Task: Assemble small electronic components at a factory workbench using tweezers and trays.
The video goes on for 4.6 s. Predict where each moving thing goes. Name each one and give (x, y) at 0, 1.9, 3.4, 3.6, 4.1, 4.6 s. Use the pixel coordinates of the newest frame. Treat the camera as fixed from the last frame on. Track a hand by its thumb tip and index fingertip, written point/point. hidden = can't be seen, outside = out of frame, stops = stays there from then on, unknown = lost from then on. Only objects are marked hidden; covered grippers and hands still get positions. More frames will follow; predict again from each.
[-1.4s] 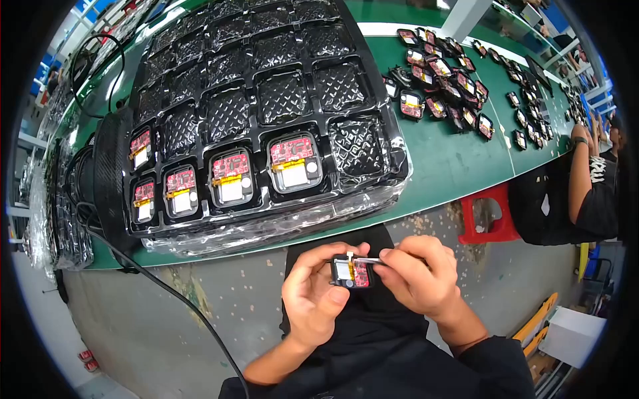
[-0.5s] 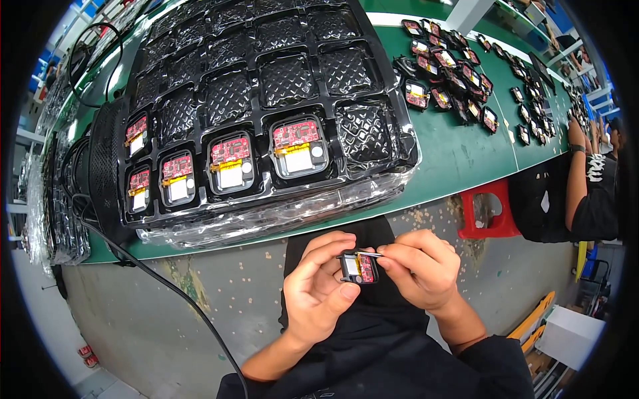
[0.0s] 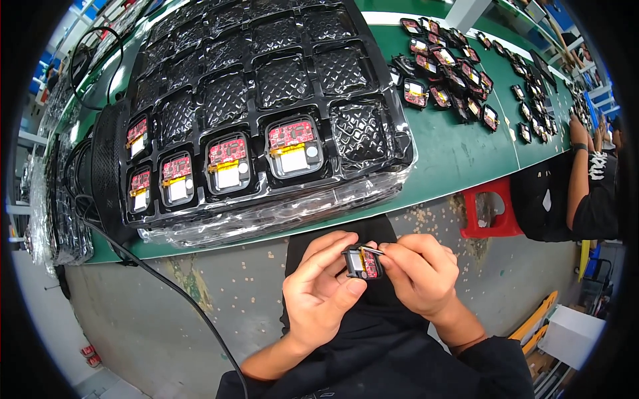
metal tweezers: (373, 250) (436, 154) (380, 248) (380, 250) (382, 252) (406, 240)
black module with red circuit board: (363, 262) (172, 114) (174, 125) stops
black module with red circuit board: (415, 94) (425, 141) (368, 261) (369, 264) (367, 266) (370, 292)
left hand: (363, 283)/(352, 237) (193, 129)/(178, 128) (378, 288)/(359, 232) (380, 289)/(361, 234) (378, 287)/(362, 234) (385, 323)/(363, 263)
right hand: (380, 253)/(388, 246) (426, 159)/(437, 148) (392, 256)/(394, 244) (391, 256)/(394, 245) (393, 257)/(394, 248) (416, 233)/(417, 224)

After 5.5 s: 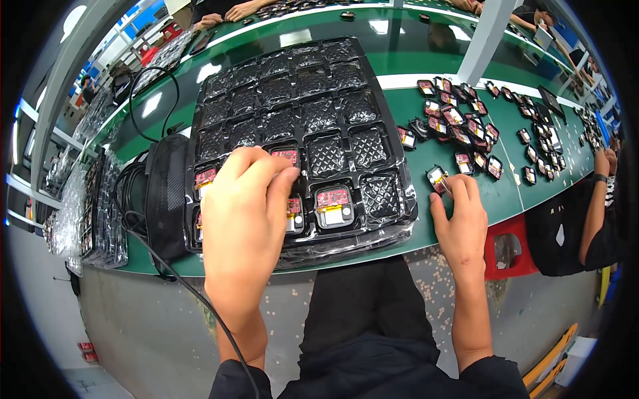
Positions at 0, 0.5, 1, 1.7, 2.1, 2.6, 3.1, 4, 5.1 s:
metal tweezers: hidden hidden (439, 310) (385, 285) (387, 290) (385, 288) (389, 289) (403, 279) (454, 197)
black module with red circuit board: (437, 181) (441, 188) (388, 289) (371, 291) (369, 294) (371, 296) (375, 296) (373, 307) hidden
black module with red circuit board: (463, 163) (463, 163) (463, 163) (463, 163) (463, 163) (463, 163) (463, 163) (463, 163) (455, 179)
left hand: (292, 173)/(281, 169) (301, 187)/(299, 174) (396, 320)/(381, 263) (385, 320)/(371, 272) (381, 321)/(370, 274) (382, 318)/(370, 272) (385, 319)/(374, 273) (383, 332)/(371, 285) (328, 177)/(336, 157)
right hand: (436, 196)/(446, 184) (442, 207)/(453, 197) (389, 316)/(405, 287) (401, 290)/(395, 279) (398, 293)/(396, 284) (398, 292)/(395, 282) (400, 291)/(398, 284) (416, 276)/(415, 266) (452, 199)/(463, 190)

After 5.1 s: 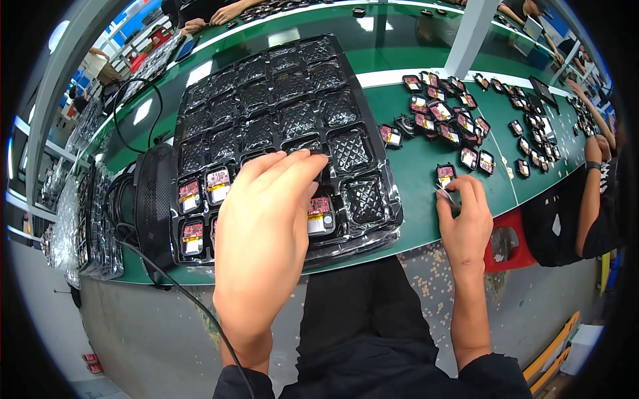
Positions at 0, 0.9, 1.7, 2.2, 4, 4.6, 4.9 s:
metal tweezers: (445, 196) (425, 339) (388, 287) (387, 288) (379, 272) (385, 277) (376, 276)
black module with red circuit board: (446, 177) (383, 319) (371, 296) (370, 296) (366, 202) (367, 195) (369, 197)
left hand: (310, 183)/(317, 162) (366, 296)/(398, 305) (371, 312)/(367, 275) (373, 314)/(366, 276) (339, 269)/(332, 245) (340, 264)/(334, 238) (341, 261)/(334, 237)
right hand: (444, 197)/(454, 188) (398, 328)/(404, 305) (408, 291)/(397, 281) (399, 293)/(394, 284) (392, 236)/(380, 213) (416, 244)/(371, 209) (402, 246)/(377, 206)

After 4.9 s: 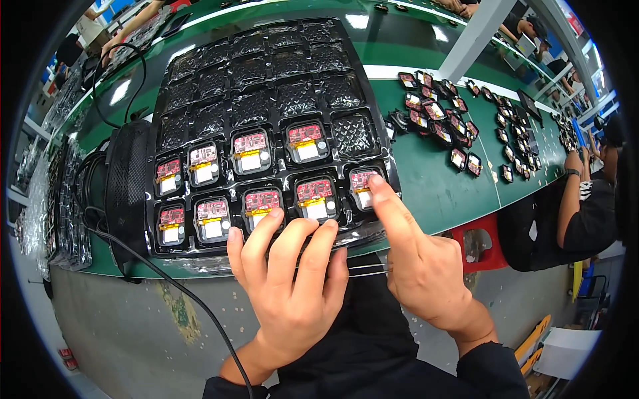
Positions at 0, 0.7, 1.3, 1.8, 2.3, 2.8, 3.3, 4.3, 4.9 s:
metal tweezers: (369, 269) (382, 275) (398, 270) (430, 254) (441, 235) (445, 192) (443, 189) stops
left hand: (332, 254)/(329, 227) (328, 251)/(328, 225) (335, 250)/(332, 225) (353, 243)/(354, 222) (364, 224)/(371, 210) (363, 207)/(374, 190) (360, 208)/(377, 186) (362, 217)/(377, 189) (367, 228)/(378, 188)
right hand: (394, 239)/(373, 197) (400, 236)/(369, 204) (395, 219)/(377, 197) (404, 203)/(395, 179) (407, 200)/(389, 183) (397, 193)/(403, 192) (388, 200)/(397, 209) (395, 204)/(407, 209) (397, 201)/(407, 205)

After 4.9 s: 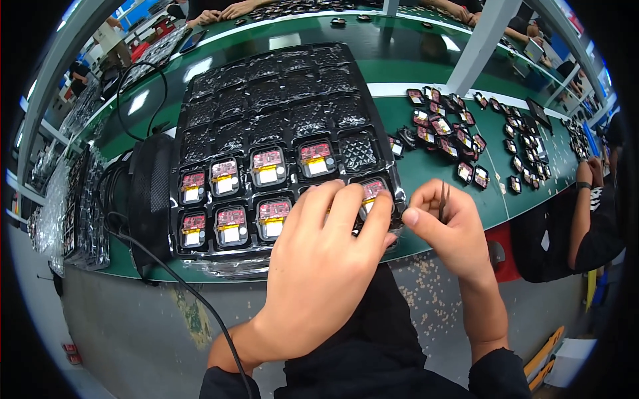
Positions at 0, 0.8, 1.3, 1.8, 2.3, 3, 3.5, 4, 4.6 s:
metal tweezers: (443, 202) (429, 298) (415, 342) (394, 350) (376, 294) (371, 290) stops
black module with red circuit board: (464, 173) (446, 207) (372, 317) (360, 319) (356, 301) (357, 298) stops
left hand: (373, 239)/(382, 202) (399, 320)/(412, 306) (356, 298)/(388, 298) (340, 327)/(372, 296) (351, 320)/(346, 279) (358, 319)/(349, 279) (360, 318)/(351, 277) stops
right hand: (402, 214)/(411, 218) (444, 224)/(457, 218) (390, 321)/(402, 311) (385, 323)/(382, 318) (391, 295)/(387, 287) stops

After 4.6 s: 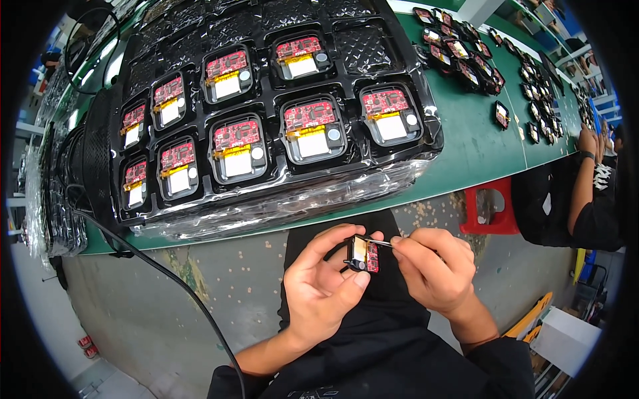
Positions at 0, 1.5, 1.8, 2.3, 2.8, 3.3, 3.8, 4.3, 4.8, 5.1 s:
metal tweezers: (380, 242) (372, 244) (376, 244) (377, 245) (377, 244) (400, 250) (467, 318) (406, 117) (491, 144) (494, 169)
black module with red circuit board: (363, 254) (359, 256) (360, 257) (363, 259) (364, 259) (371, 273) (426, 223) (360, 40) (366, 37) (366, 37)
right hand: (399, 248)/(399, 238) (391, 249)/(390, 241) (395, 251)/(394, 242) (391, 252)/(392, 243) (392, 252)/(393, 242) (402, 261)/(404, 247) (411, 245)/(432, 210) (409, 90)/(379, 58) (479, 113)/(447, 50) (487, 153)/(498, 135)

